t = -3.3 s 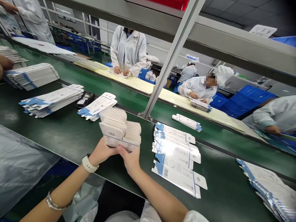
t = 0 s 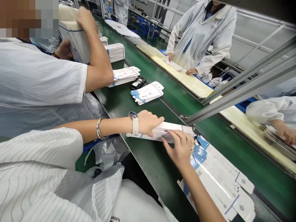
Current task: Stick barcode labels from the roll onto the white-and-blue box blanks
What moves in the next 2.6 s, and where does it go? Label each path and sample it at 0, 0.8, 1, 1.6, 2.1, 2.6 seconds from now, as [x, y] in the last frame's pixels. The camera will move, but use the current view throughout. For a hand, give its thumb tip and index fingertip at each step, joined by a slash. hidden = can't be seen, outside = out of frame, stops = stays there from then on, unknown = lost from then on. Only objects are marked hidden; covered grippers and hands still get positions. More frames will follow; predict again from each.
thick stack of white-and-blue box blanks: [162, 129] [165, 129] [163, 128] [153, 120] [161, 125] [181, 118]
thin stack of white-and-blue box blanks: [160, 136] [154, 137] [152, 139] [174, 129] [163, 129] [184, 123]
left hand: [153, 136]/[158, 123] [159, 133]/[155, 124] [152, 134]/[156, 123] [153, 122]/[149, 118] [160, 126]/[157, 124] [165, 138]/[166, 113]
right hand: [165, 139]/[168, 130] [159, 140]/[162, 137] [162, 142]/[163, 138] [177, 127]/[174, 125] [168, 129]/[171, 122] [172, 130]/[188, 122]

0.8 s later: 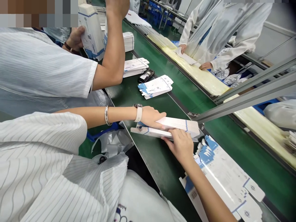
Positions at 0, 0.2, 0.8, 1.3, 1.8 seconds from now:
thick stack of white-and-blue box blanks: [171, 126] [170, 125] [160, 115] [167, 122] [191, 115]
thin stack of white-and-blue box blanks: [160, 133] [158, 134] [181, 126] [170, 125] [194, 121]
left hand: [165, 129]/[162, 120] [158, 129]/[162, 118] [160, 117]/[155, 113] [167, 121]/[163, 120] [171, 135]/[175, 109]
right hand: [164, 136]/[168, 134] [167, 138]/[168, 135] [185, 125]/[181, 122] [175, 126]/[178, 119] [180, 127]/[198, 120]

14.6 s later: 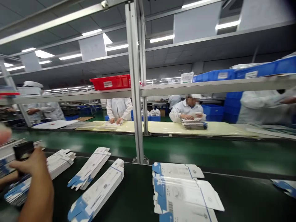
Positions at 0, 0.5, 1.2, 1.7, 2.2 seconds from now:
loose batch of white-and-blue box blanks: [183, 192] [186, 209] [183, 190] [200, 207] [198, 220]

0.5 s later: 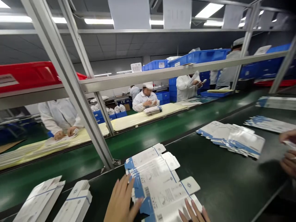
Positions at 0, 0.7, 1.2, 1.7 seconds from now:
loose batch of white-and-blue box blanks: [160, 185] [155, 171] [168, 176] [168, 187]
left hand: [142, 185]/[135, 168] [152, 160]/[143, 153] [158, 183]/[158, 174] [160, 203]/[160, 177]

